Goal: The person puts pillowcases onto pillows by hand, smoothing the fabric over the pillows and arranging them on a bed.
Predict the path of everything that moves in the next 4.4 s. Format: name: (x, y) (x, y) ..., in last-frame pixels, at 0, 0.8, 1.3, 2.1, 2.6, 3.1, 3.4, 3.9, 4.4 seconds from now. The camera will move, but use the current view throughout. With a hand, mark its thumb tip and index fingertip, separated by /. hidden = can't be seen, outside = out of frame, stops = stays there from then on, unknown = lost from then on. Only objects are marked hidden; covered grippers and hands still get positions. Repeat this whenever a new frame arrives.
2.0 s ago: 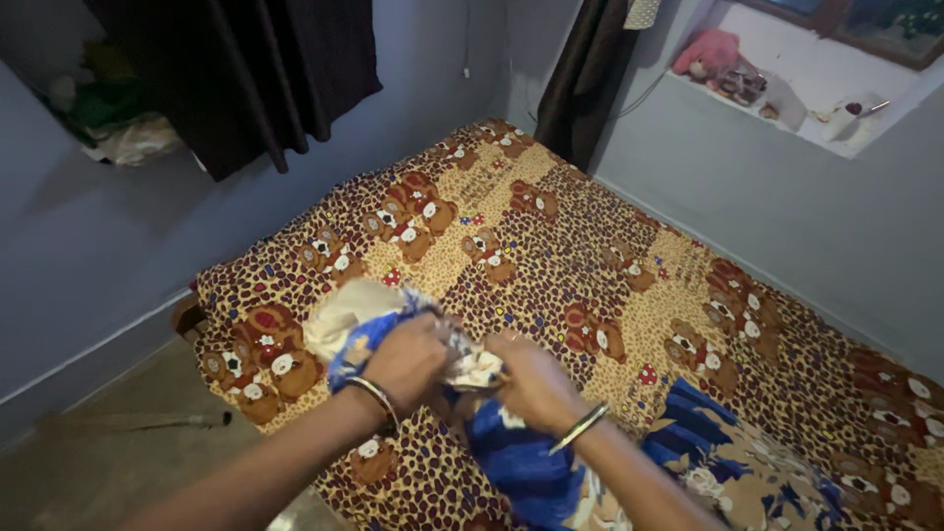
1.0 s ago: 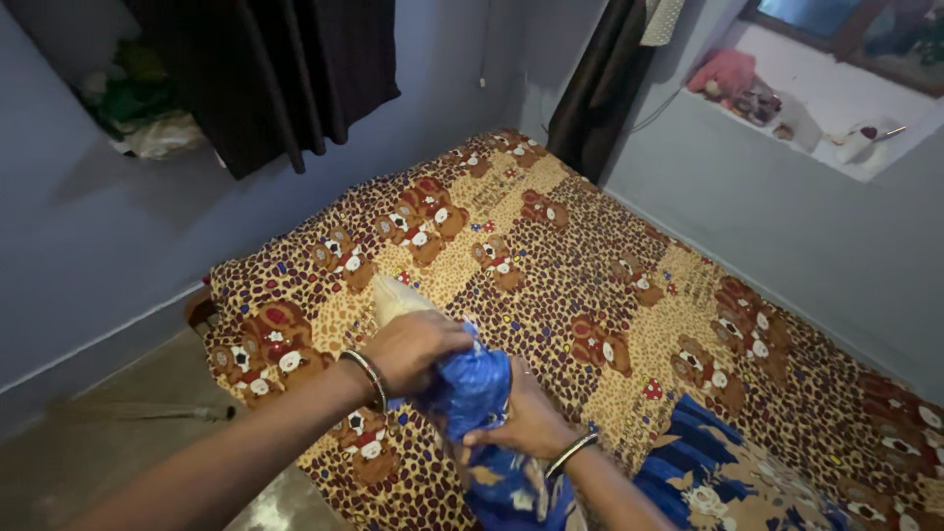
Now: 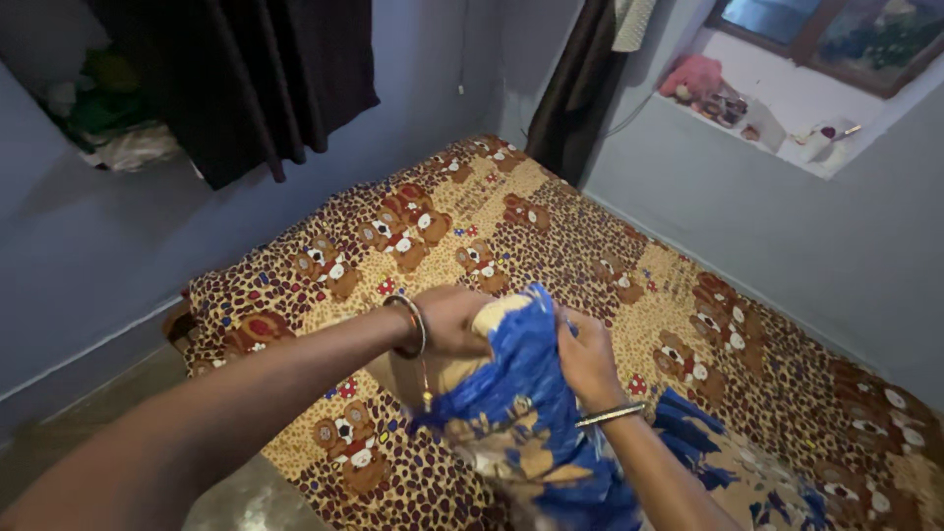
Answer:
cream pillow in blue floral pillowcase: (509, 413) (492, 344) (521, 399) (553, 393) (563, 401) (572, 412) (573, 397) (577, 391) (562, 346)
left hand: (491, 356)/(503, 330) (473, 267)/(430, 273) (530, 318)/(510, 312) (483, 352)/(491, 364) (500, 304)/(505, 315) (484, 262)/(489, 273) (496, 262)/(496, 271) (525, 332)/(526, 279) (524, 275)/(524, 261)
right hand: (555, 309)/(540, 316) (559, 272)/(561, 311) (559, 310)/(578, 324) (599, 304)/(609, 297) (502, 370)/(498, 276) (570, 353)/(543, 320) (549, 348)/(546, 294) (591, 332)/(628, 270) (605, 248)/(612, 244)

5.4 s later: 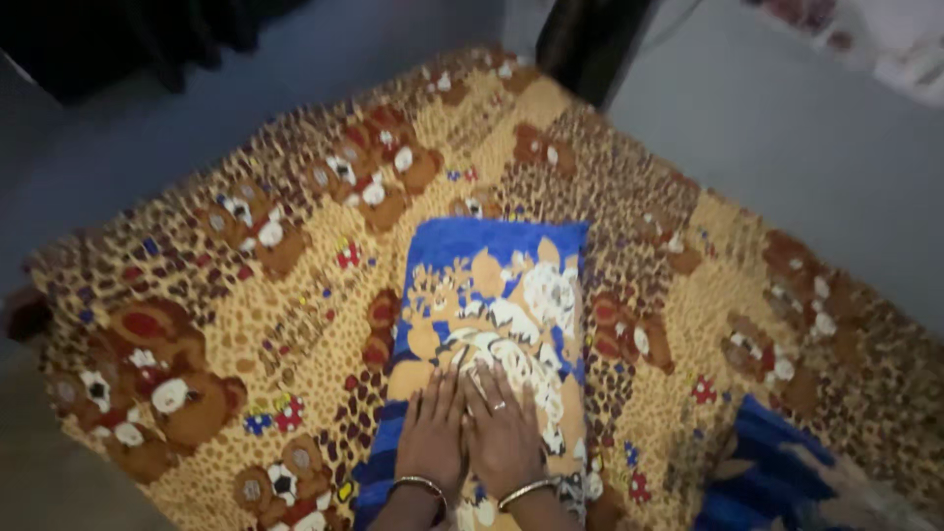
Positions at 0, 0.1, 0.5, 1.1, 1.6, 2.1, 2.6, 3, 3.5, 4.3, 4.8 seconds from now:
cream pillow in blue floral pillowcase: (484, 381) (487, 371) (488, 380) (506, 356) (513, 362) (521, 343) (522, 350) (528, 352) (526, 375) (512, 384) (521, 385)
left hand: (465, 418)/(458, 380) (469, 418)/(463, 377) (460, 406)/(457, 399) (507, 370)/(490, 330) (476, 279)/(459, 248) (541, 258)/(529, 223) (487, 390)/(471, 346) (541, 395)/(527, 353) (480, 473)/(464, 430) (440, 513)/(391, 489) (495, 417)/(428, 376)
right hand: (468, 419)/(468, 374) (474, 416)/(477, 374) (472, 373)/(488, 334) (518, 372)/(525, 338) (490, 284)/(497, 251) (542, 276)/(546, 247) (494, 372)/(504, 332) (549, 386)/(554, 349) (484, 463)/(496, 418) (448, 490)/(459, 446) (518, 432)/(542, 395)

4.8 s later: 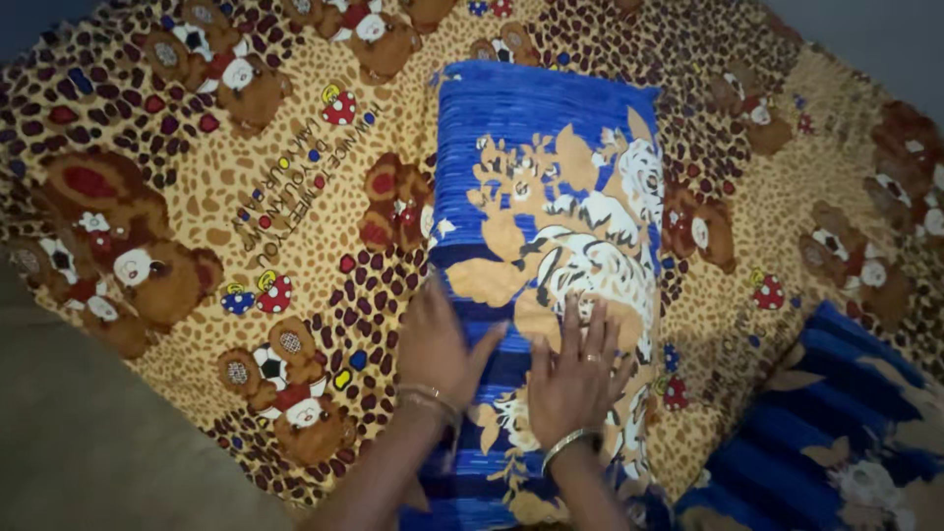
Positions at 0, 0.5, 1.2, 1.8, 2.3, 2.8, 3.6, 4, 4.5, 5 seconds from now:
cream pillow in blue floral pillowcase: (543, 288) (528, 288) (506, 269) (500, 247) (486, 237) (478, 222) (483, 265) (489, 266) (505, 271) (516, 272)
left hand: (508, 324)/(426, 269) (495, 215)/(419, 198) (455, 248)/(450, 192) (469, 194)/(474, 146) (332, 188)/(313, 142) (372, 148)/(362, 99) (559, 256)/(559, 213) (628, 276)/(619, 231) (516, 200)/(501, 148) (521, 308)/(525, 246)
right hand: (534, 343)/(568, 302) (591, 327)/(661, 325) (454, 257)/(468, 210) (469, 201)/(484, 160) (383, 193)/(405, 149) (371, 167)/(386, 122) (559, 261)/(580, 225) (620, 284)/(639, 250) (661, 301)/(689, 274) (547, 337)/(579, 294)

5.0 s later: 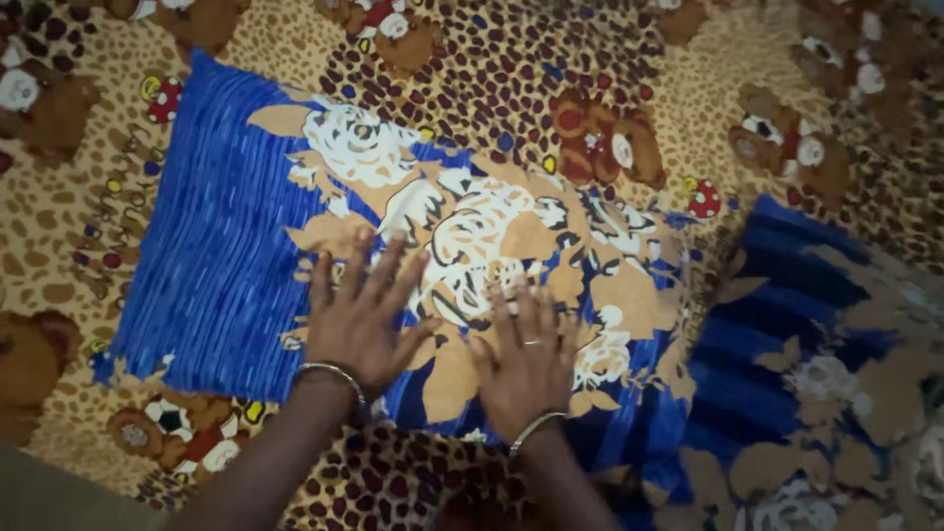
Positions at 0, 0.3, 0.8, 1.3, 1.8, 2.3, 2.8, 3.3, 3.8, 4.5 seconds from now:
cream pillow in blue floral pillowcase: (420, 273) (424, 286) (421, 276) (424, 265) (409, 280) (417, 272) (412, 284) (445, 300) (482, 320) outside
left hand: (435, 312)/(423, 241) (302, 281)/(264, 216) (266, 249)/(196, 191) (264, 242)/(190, 187) (516, 248)/(486, 185) (663, 262)/(670, 239) (686, 258)/(671, 224) (296, 188)/(203, 121) (321, 209)/(261, 76) (868, 318)/(936, 135)
right hand: (474, 334)/(498, 279) (544, 353)/(574, 306) (568, 334)/(609, 296) (518, 261)/(554, 215) (522, 282)/(556, 235) (596, 294)/(630, 265) (620, 314)/(640, 300) (639, 323)/(654, 312) (713, 375)/(736, 360) outside

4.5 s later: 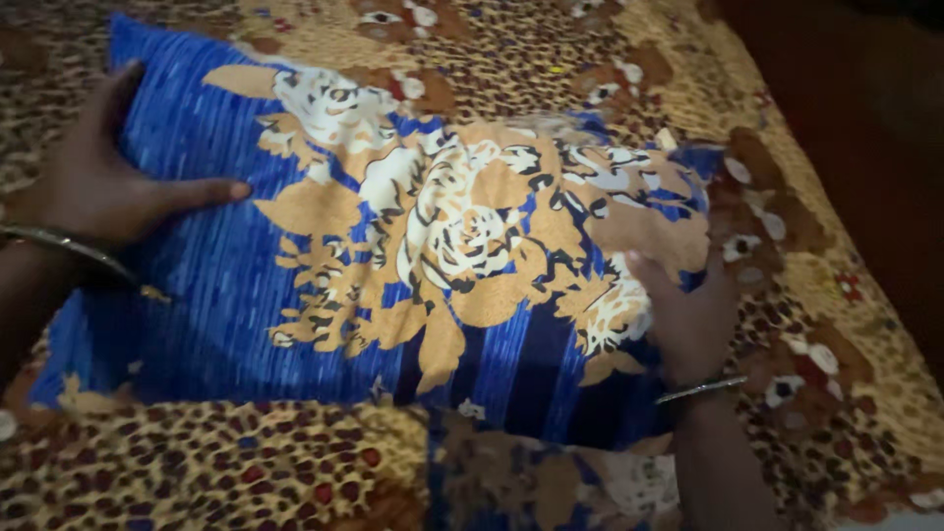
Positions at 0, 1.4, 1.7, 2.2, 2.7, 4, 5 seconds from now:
cream pillow in blue floral pillowcase: (406, 258) (808, 307) (765, 278) (740, 277) (752, 286) (786, 253) (785, 294)
right hand: (633, 260)/(663, 239) (942, 445)/outside (890, 302)/outside (846, 262)/(899, 248) (909, 347)/outside (918, 378)/outside (915, 327)/outside

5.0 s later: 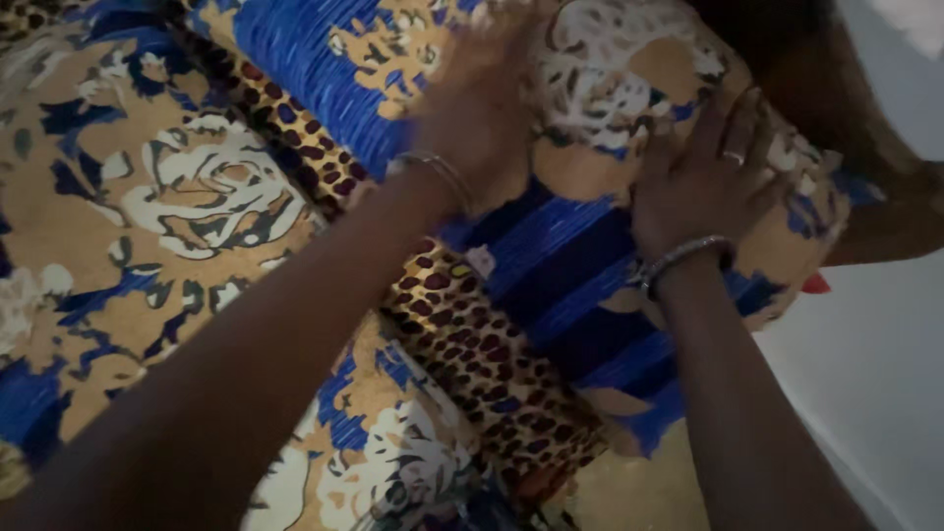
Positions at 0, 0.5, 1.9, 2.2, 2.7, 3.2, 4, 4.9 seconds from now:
cream pillow in blue floral pillowcase: (568, 148) (559, 158) (539, 201) stops
pillow in navy striped floral pillowcase: (184, 280) (184, 280) (184, 280) (105, 404) (77, 446) outside hidden outside
left hand: (534, 93)/(529, 16) (572, 41)/(581, 5) (288, 232)/(256, 183) (126, 370)/(64, 325) (111, 451)/(33, 418) (75, 510)/(57, 494) outside outside
right hand: (671, 137)/(740, 95) (666, 152)/(734, 108) (483, 242)/(463, 207) (206, 377)/(219, 309) (160, 420)/(210, 347) (69, 524)/(116, 435) unknown

